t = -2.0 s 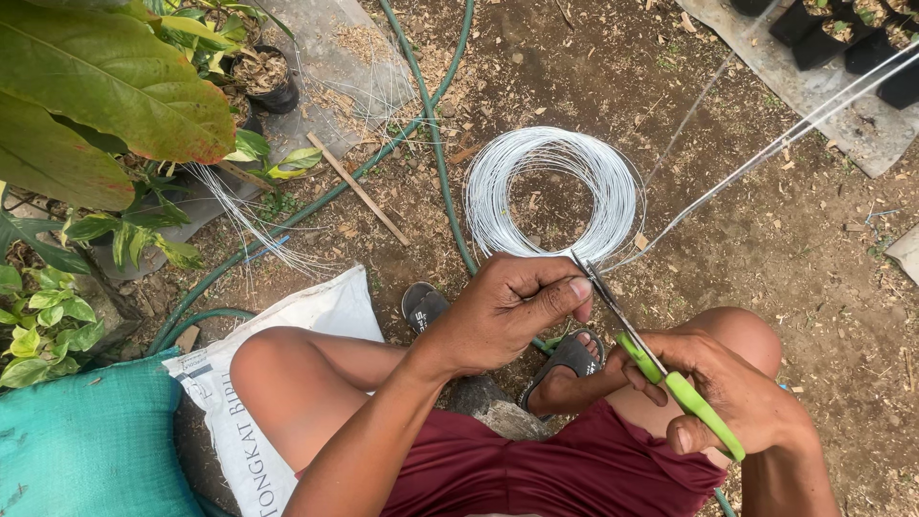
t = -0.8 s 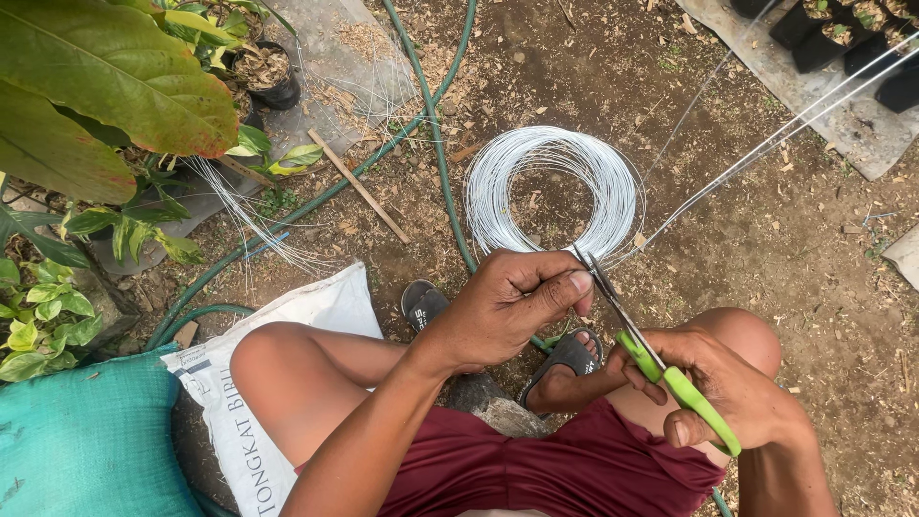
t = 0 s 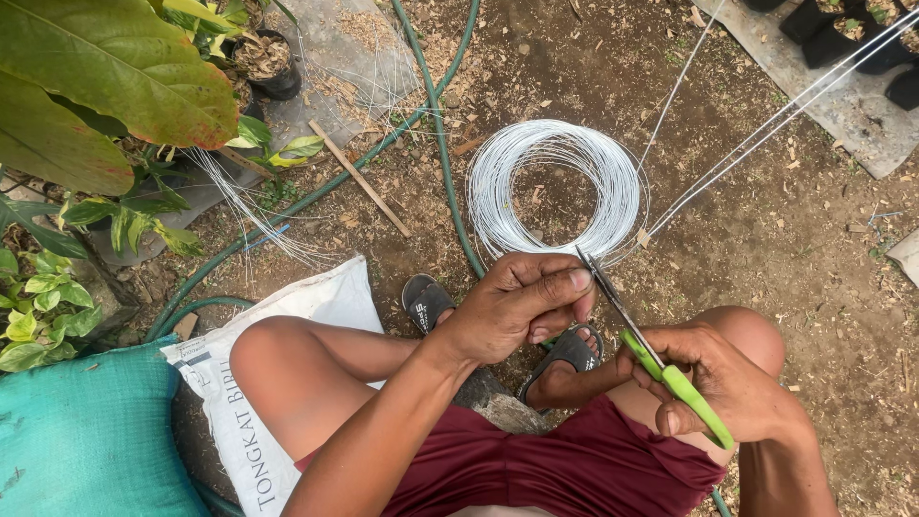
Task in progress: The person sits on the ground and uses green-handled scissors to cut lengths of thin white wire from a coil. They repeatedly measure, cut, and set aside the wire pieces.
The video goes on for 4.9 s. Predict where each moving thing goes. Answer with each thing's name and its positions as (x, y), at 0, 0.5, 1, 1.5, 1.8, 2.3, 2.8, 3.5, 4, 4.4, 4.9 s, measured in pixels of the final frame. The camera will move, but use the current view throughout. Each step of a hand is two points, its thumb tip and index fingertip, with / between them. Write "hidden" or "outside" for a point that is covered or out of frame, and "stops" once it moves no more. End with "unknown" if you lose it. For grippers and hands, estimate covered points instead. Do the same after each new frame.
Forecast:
green-handled scissors: (648, 350) (648, 347) (643, 345) (642, 348) (641, 349) (639, 344) (640, 344) (638, 343) (630, 340) (590, 307) (577, 265)
three-strand white wire hanger: (729, 161) (709, 157) (693, 147) (684, 146) (681, 151) (674, 148) (671, 147) (662, 145) (638, 142) (525, 118) (524, 300)
left hand: (576, 278)/(580, 317) (576, 266)/(569, 312) (573, 264)/(573, 310) (579, 267)/(582, 310) (579, 269)/(585, 310) (571, 263)/(574, 308) (574, 262)/(578, 302) (573, 266)/(577, 308) (564, 264)/(567, 300) (502, 253)/(514, 278) (498, 333)/(499, 348)
right hand: (664, 425)/(628, 380) (665, 425)/(617, 372) (668, 426)/(609, 370) (672, 427)/(605, 369) (670, 430)/(602, 369) (669, 424)/(597, 354) (670, 427)/(605, 361) (666, 420)/(619, 373) (647, 415)/(608, 370) (579, 342)/(561, 343) (533, 284)/(542, 284)

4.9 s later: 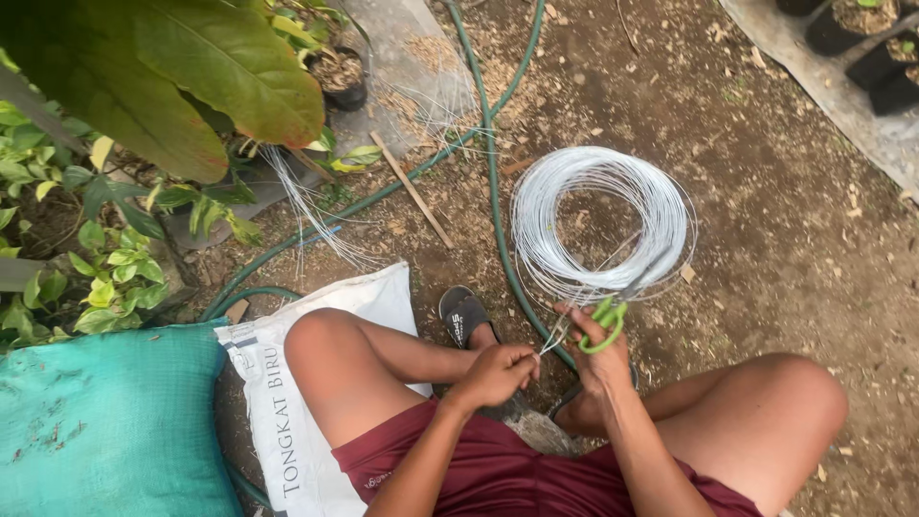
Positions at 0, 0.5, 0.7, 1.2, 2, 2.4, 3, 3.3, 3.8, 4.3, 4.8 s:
green-handled scissors: (620, 299) (641, 309) (639, 320) (620, 320) (534, 313) (483, 126) (543, 311) (556, 323) (537, 317) (527, 236) (507, 178)
three-strand white wire hanger: (563, 327) (602, 306) (608, 318) hidden hidden hidden hidden hidden hidden hidden hidden
white wire length with looped end: hidden hidden hidden hidden hidden hidden hidden hidden (368, 232) (441, 263) (421, 232)
left hand: (533, 357)/(533, 372) (538, 341)/(539, 350) (514, 323)/(520, 332) (504, 302)/(497, 315) (409, 288)/(404, 274) (299, 329)/(302, 325) (309, 211)/(302, 210) (318, 215)/(318, 216) (389, 276)/(392, 280) (401, 276)/(404, 277) (383, 269)/(389, 257)
right hand: (573, 313)/(582, 313) (595, 300)/(598, 301) (592, 297)/(592, 298) (572, 322)/(575, 314) (526, 338)/(522, 336) (467, 159)/(487, 159) (527, 324)/(537, 310) (537, 334)/(548, 331) (530, 341)/(533, 339) (501, 270)/(504, 268) (467, 220)/(470, 211)

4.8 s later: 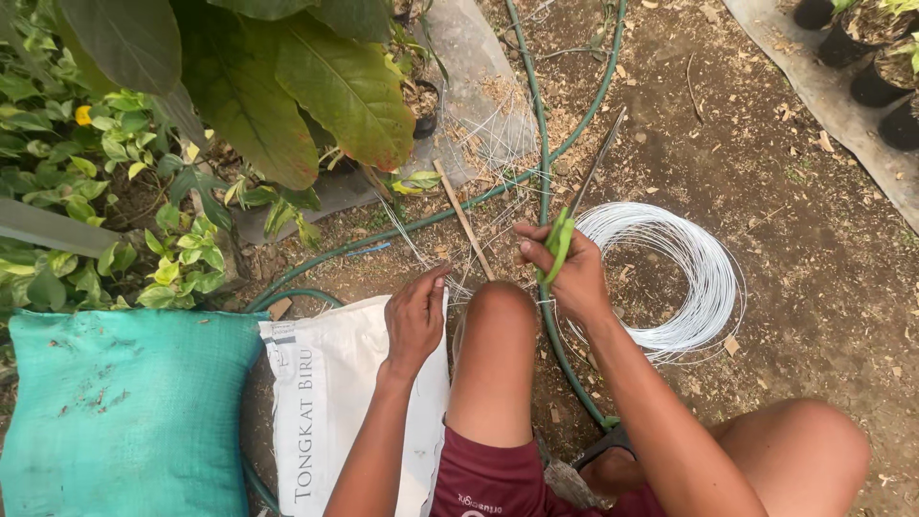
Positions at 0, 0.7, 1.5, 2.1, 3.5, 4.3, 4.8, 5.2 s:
green-handled scissors: (572, 210) (510, 144) (548, 150) (759, 263) (598, 410) (660, 418) stops
white wire length with looped end: (481, 247) (446, 232) (479, 207) (669, 266) (652, 322) (741, 378) (725, 385) (711, 376)
left hand: (440, 277)/(446, 267) (431, 276)/(417, 266) (419, 237)/(411, 219) (675, 275)/(678, 266) (654, 321)/(661, 324) (741, 389)/(736, 391) (718, 396)/(714, 403) (723, 392)/(719, 388)
right hand: (527, 243)/(530, 235) (472, 187)/(480, 178) (523, 195)/(528, 187) (665, 279)/(674, 275) (602, 397)/(601, 393) (795, 407)/(775, 385) (775, 411)/(752, 389) (764, 406)/(747, 381)

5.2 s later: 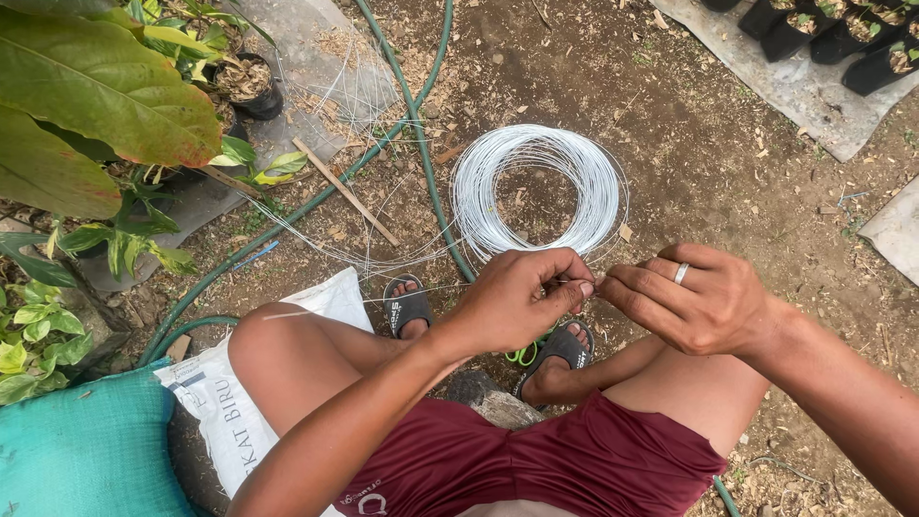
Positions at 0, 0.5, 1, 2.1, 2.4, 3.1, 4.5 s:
white wire length with looped end: (574, 280) (581, 260) (581, 274) (572, 272) (579, 264) (582, 273) (576, 262)
left hand: (587, 292)/(586, 289) (572, 274)/(573, 261) (578, 284)/(577, 278) (569, 282)/(568, 278) (576, 272)/(571, 267) (571, 279)/(577, 279) (565, 265)/(571, 267)
right hand: (624, 292)/(603, 275) (608, 269)/(605, 274) (608, 292)/(605, 274) (596, 293)/(588, 277) (594, 269)/(593, 269) (614, 258)/(598, 264) (607, 250)/(590, 250)

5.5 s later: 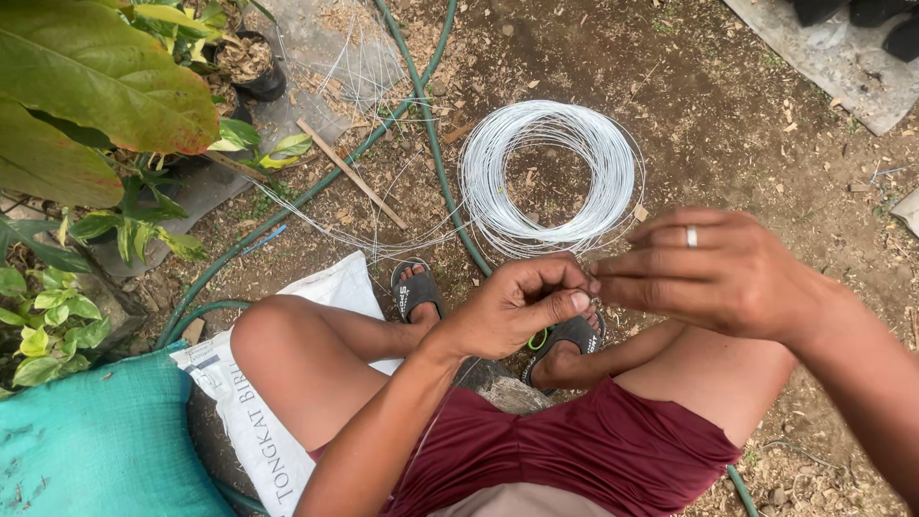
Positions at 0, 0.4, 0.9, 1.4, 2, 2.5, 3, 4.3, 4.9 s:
white wire length with looped end: (586, 289) (589, 298) (607, 285) (549, 193) (445, 65) (423, 77) (430, 77) (511, 59) (566, 109)
single white wire length: hidden hidden hidden hidden hidden (445, 258) (462, 240) (587, 264) (620, 207)
left hand: (581, 301)/(588, 306) (591, 299)/(590, 297) (597, 300)/(606, 300) (557, 180)/(560, 180) (458, 64)/(447, 66) (439, 80)/(429, 79) (448, 77)/(435, 75) (516, 62)/(510, 56) (573, 111)/(570, 102)
right hand: (625, 307)/(607, 289) (630, 298)/(619, 280) (638, 276)/(644, 272) (617, 132)/(613, 112) (511, 349)/(538, 344) (465, 247)/(472, 258) (483, 229)/(488, 222) (603, 244)/(609, 250) (620, 184)/(646, 177)

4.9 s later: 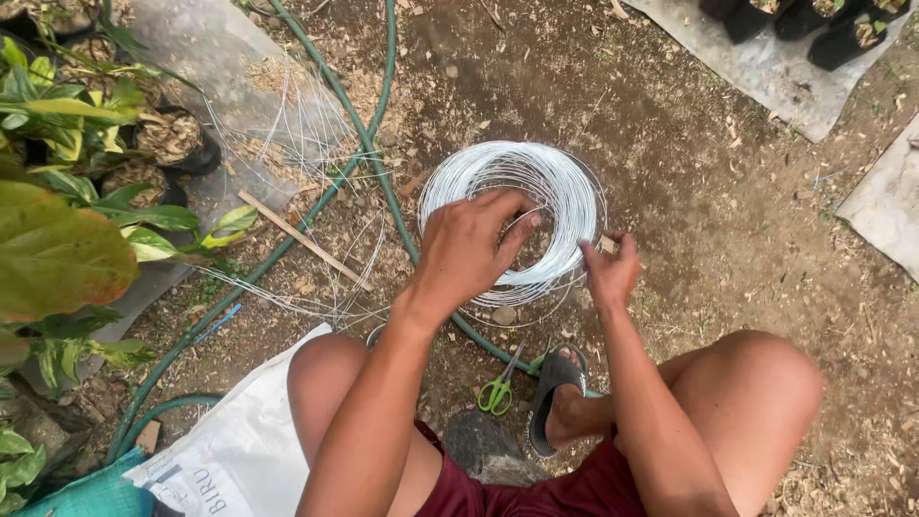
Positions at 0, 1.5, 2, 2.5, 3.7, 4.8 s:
white wire length with looped end: (528, 215) (515, 206) (544, 225) (551, 236) (561, 236) (560, 243)
single white wire length: (586, 266) (594, 246) (555, 248) (566, 225) (555, 340) (584, 287)
left hand: (538, 218)/(532, 205) (519, 212)/(519, 188) (540, 242)/(541, 214) (544, 245)/(546, 225) (544, 255)/(560, 232) (556, 252)/(564, 248)
right hand: (582, 243)/(606, 232) (604, 242)/(594, 241) (566, 253)/(552, 249) (574, 224)/(570, 223) (578, 228)/(578, 226) (605, 234)/(598, 201)

